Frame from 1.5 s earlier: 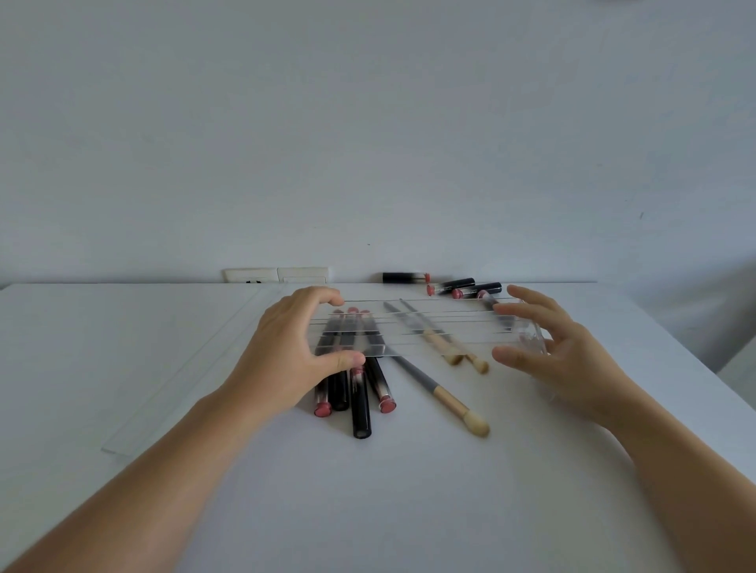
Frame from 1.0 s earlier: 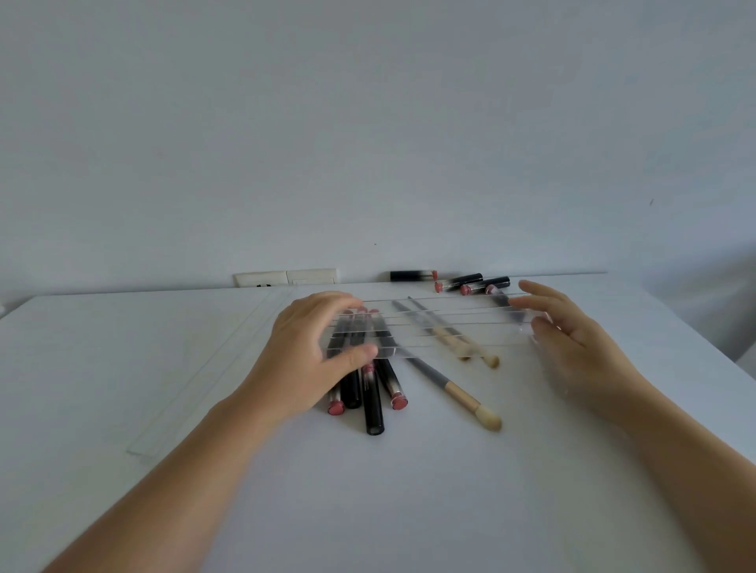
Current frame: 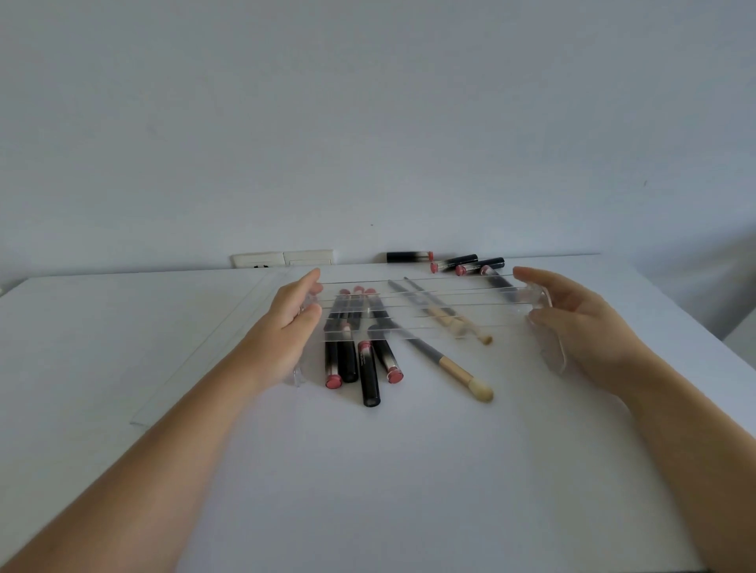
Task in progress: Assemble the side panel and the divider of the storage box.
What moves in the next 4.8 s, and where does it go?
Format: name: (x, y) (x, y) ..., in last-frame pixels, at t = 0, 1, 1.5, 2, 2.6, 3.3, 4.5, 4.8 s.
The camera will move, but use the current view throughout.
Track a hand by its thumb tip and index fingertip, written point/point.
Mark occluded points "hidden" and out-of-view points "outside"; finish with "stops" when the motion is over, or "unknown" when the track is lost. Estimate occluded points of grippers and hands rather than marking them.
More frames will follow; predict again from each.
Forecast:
clear acrylic tiered storage box: (425, 315) (416, 323) (418, 323) (424, 317) (424, 327) (413, 341) (408, 362) (409, 364)
clear acrylic divider strip: (210, 346) (231, 330) (239, 324) (422, 308) (447, 352) (423, 375) (408, 402) (410, 404)
left hand: (315, 302)/(320, 268) (329, 305)/(294, 245) (254, 331)/(227, 334) (401, 338)/(403, 288) (444, 376)/(446, 328) (425, 397)/(429, 351) (283, 374)/(279, 303) (280, 401)/(281, 308)
right hand: (531, 315)/(514, 271) (529, 324)/(508, 282) (528, 325)/(510, 280) (526, 328)/(507, 282) (536, 310)/(505, 282) (518, 312)/(502, 293) (546, 386)/(509, 303) (538, 385)/(512, 302)

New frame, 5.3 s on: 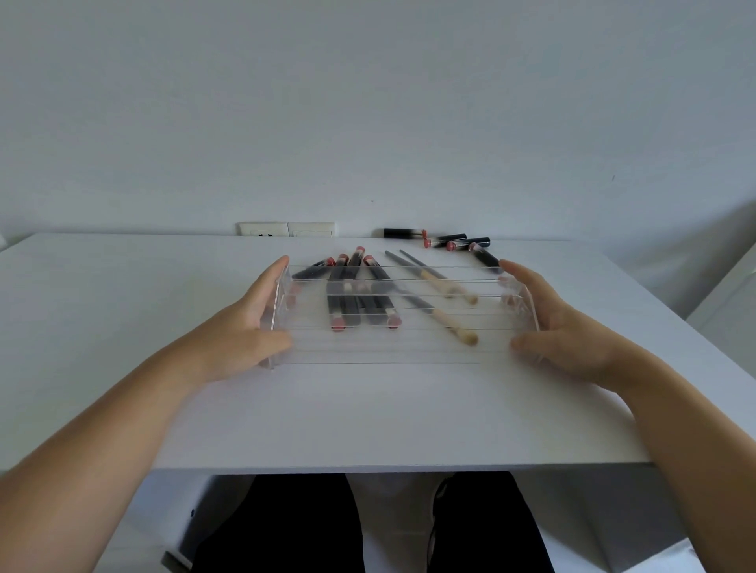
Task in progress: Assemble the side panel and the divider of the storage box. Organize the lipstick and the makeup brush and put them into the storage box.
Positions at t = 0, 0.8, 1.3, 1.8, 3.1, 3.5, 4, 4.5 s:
clear acrylic divider strip: (403, 347) (412, 351) (415, 335) stops
bunch of black lipsticks with red ends: (350, 268) (350, 268) (350, 268) (356, 261) (360, 252) (363, 245) (347, 220) (383, 228)
bunch of black lipsticks with pink ends: (465, 246) (465, 246) (465, 246) (457, 240) (457, 248) (458, 247) (472, 219) (451, 235)
left hand: (286, 339)/(292, 253) (312, 316)/(304, 271) (334, 261)/(320, 255) (348, 231)/(352, 228) (372, 258)/(386, 235) (365, 254)/(361, 249) (352, 231)/(340, 234) (391, 244)/(378, 248)
right hand: (515, 343)/(499, 261) (500, 321)/(494, 265) (479, 235)/(474, 227) (449, 251)/(452, 224) (443, 253)/(463, 252) (445, 251)/(464, 252) (458, 226)/(490, 238) (439, 245)/(463, 252)

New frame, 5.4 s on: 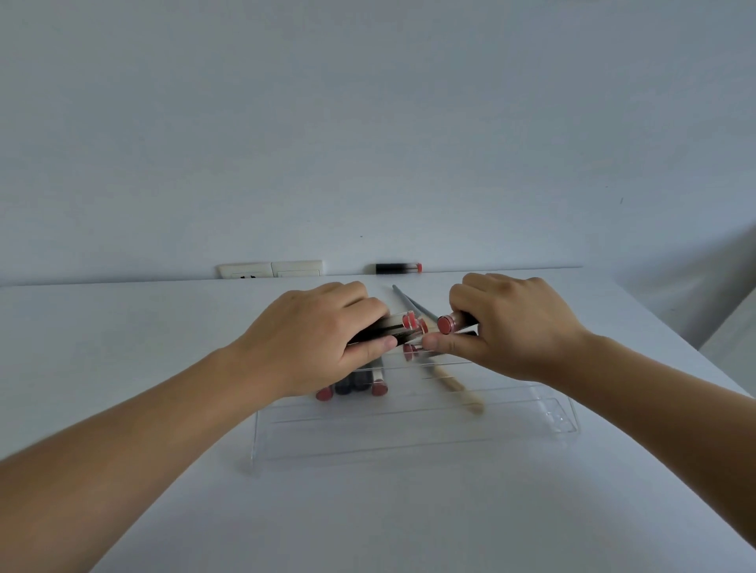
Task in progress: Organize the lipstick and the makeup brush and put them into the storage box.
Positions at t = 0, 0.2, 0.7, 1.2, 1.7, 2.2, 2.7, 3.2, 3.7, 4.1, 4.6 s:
bunch of black lipsticks with pink ends: (451, 328) (441, 332) (444, 327) (441, 337) (438, 328) (431, 320) stops
bunch of four black lipsticks: (353, 380) (353, 380) (353, 380) (353, 380) (353, 380) (353, 380) (353, 380) (350, 351) (351, 334) (343, 320) (327, 302)
left hand: (392, 334)/(375, 326) (393, 330)/(374, 322) (377, 348)/(388, 313) (374, 346)/(379, 311) (359, 342)/(359, 309) (338, 285)/(340, 304) (349, 305)/(355, 296) (361, 341)/(378, 328) (363, 330)/(343, 329) (357, 319)/(330, 315) (343, 301)/(315, 304)
right hand: (426, 338)/(473, 322) (410, 342)/(460, 328) (420, 336)/(451, 318) (420, 351)/(426, 311) (422, 332)/(428, 302) (422, 291)/(423, 301) (432, 328)/(441, 338) (425, 332)/(435, 339) (417, 330)/(431, 334) (426, 317)/(434, 326) (438, 258)/(446, 286)

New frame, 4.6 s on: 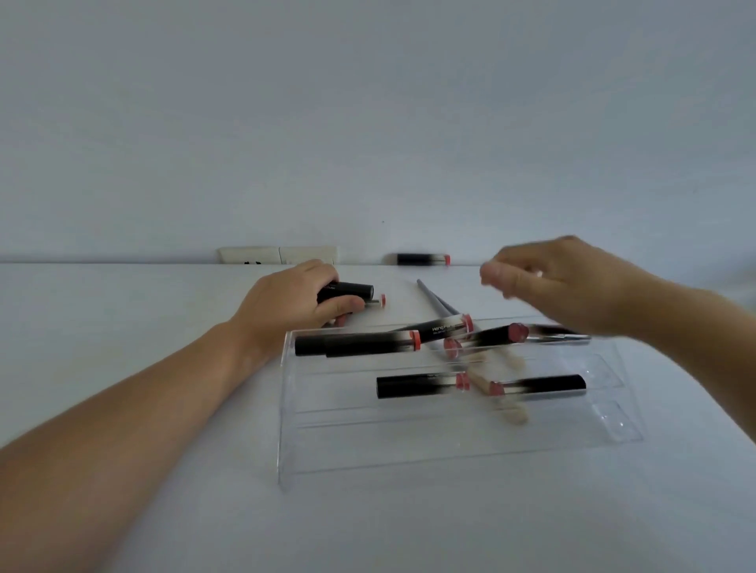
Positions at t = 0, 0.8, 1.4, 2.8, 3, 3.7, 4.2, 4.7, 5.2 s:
bunch of four black lipsticks: (343, 295) (358, 296) (352, 288) (405, 391) (404, 402) (369, 415) (368, 425) (340, 414) (340, 414)
black lipstick with coral end: (423, 259) (424, 267) (492, 241) (535, 366) (533, 367) (524, 380) stops
left hand: (362, 297)/(329, 298) (370, 318)/(342, 295) (344, 305)/(329, 304) (387, 383)/(391, 345) (392, 396)/(402, 340) (384, 416)/(400, 366) (408, 452)/(401, 349) (402, 444)/(391, 317) (365, 444)/(350, 310)
right hand: (492, 257)/(489, 287) (428, 272)/(436, 269) (493, 254)/(498, 253) (565, 372)/(538, 348) (565, 373)/(539, 347) outside/(456, 557) (449, 499)/(477, 487) (470, 425)/(472, 372) (452, 302)/(465, 282)

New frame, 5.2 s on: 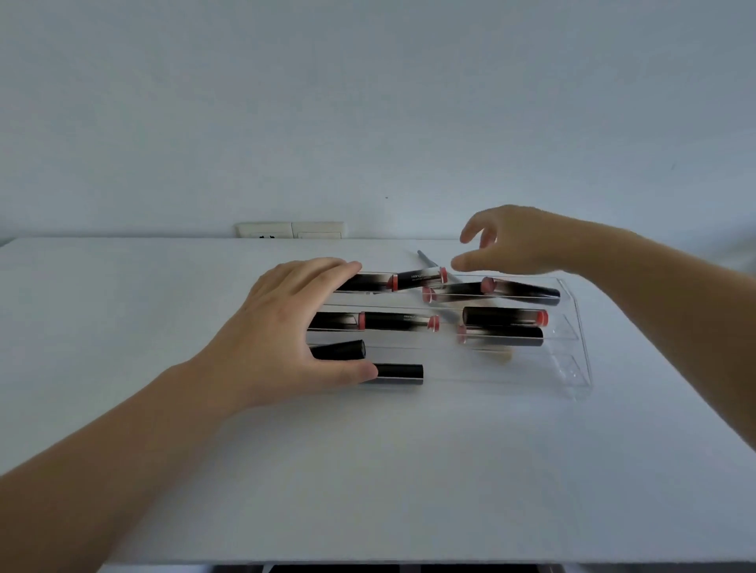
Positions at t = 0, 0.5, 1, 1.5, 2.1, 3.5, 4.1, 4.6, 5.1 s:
bunch of gray-handled makeup brushes: (461, 305) (451, 283) (442, 273) (467, 205) (476, 289) (482, 325) (466, 322) stops
black lipstick with red end: (365, 282) (365, 282) (365, 282) (365, 282) (365, 282) (365, 282) (358, 256) (309, 220) (289, 228)
left hand: (374, 369)/(360, 263) (360, 369)/(354, 267) (369, 360)/(359, 263) (375, 339)/(355, 258) (383, 326)/(355, 247) (382, 329)/(357, 251) (370, 265)/(383, 248) (317, 226)/(328, 180) (299, 232)/(304, 190)
right hand: (449, 262)/(461, 248) (445, 286)/(459, 288) (440, 284)/(452, 288) (461, 212)/(458, 223) (435, 299)/(461, 285) (429, 297)/(425, 276) (411, 257)/(406, 262) (414, 256)/(406, 254) (331, 260)/(328, 262)

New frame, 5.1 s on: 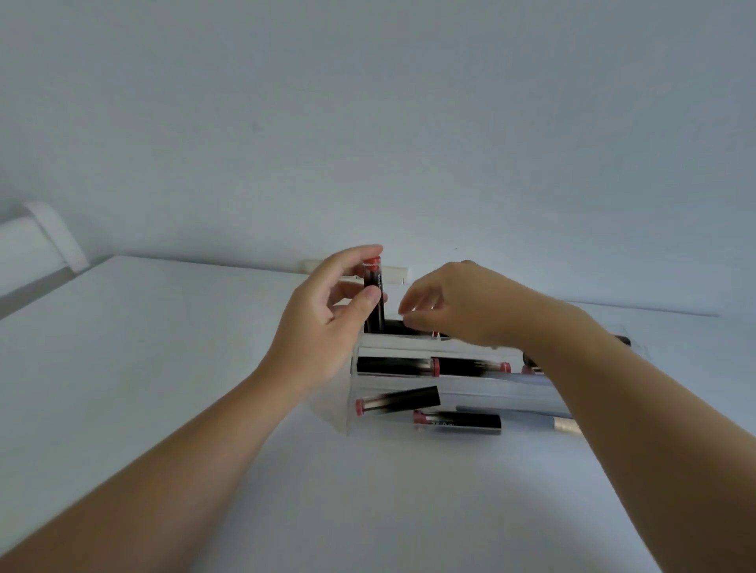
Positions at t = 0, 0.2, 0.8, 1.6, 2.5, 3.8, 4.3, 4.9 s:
black lipstick with red end: (373, 294) (374, 293) (379, 290) (407, 292) (401, 300) (380, 301) stops
black lipstick with red end: (402, 327) (402, 327) (406, 322) (418, 330) (438, 330) (418, 308) (403, 304) (399, 305)
left hand: (373, 287)/(385, 247) (374, 284)/(383, 244) (372, 284)/(392, 244) (400, 294)/(419, 255) (398, 304)/(414, 271) (382, 317)/(391, 269) (379, 318)/(386, 262) (384, 325)/(390, 295)
right hand: (400, 314)/(395, 314) (404, 321)/(398, 311) (404, 318)/(381, 306) (416, 325)/(428, 323) (441, 341)/(427, 315) (405, 303)/(409, 287) (395, 309)/(393, 257) (400, 317)/(390, 279)

